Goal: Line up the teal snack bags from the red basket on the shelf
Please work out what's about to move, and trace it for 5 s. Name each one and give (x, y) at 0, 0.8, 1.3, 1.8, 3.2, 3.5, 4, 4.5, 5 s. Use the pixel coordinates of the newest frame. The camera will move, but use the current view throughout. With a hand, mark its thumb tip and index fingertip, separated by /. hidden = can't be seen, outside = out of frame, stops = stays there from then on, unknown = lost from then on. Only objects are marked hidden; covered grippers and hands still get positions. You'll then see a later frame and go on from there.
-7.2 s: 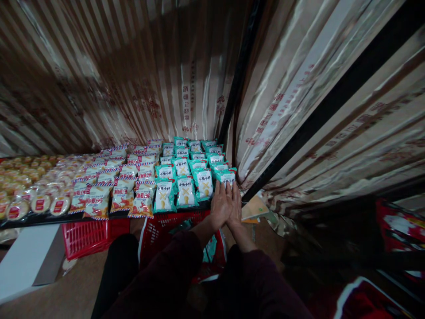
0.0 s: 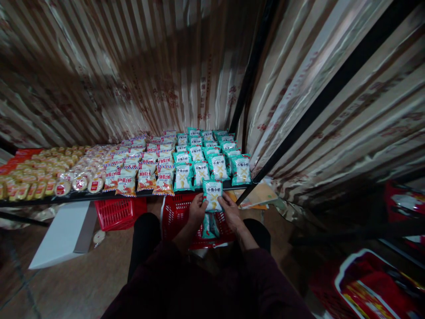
teal snack bag: (213, 196) (215, 195) (209, 201) (207, 203) (224, 177) (223, 176) (223, 176) (223, 174) (220, 172)
left hand: (210, 201)/(206, 195) (211, 202)/(210, 197) (210, 202)/(212, 203) (204, 201)/(210, 201) (220, 189)/(218, 175) (219, 188)/(218, 174) (219, 186)/(218, 174) (212, 184)/(212, 175) (208, 185)/(209, 177)
right hand: (218, 198)/(218, 192) (219, 205)/(223, 191) (217, 209)/(215, 198) (214, 212)/(211, 201) (231, 184)/(233, 175) (229, 183)/(232, 174) (225, 183)/(228, 171) (217, 180)/(226, 169) (215, 176)/(227, 164)

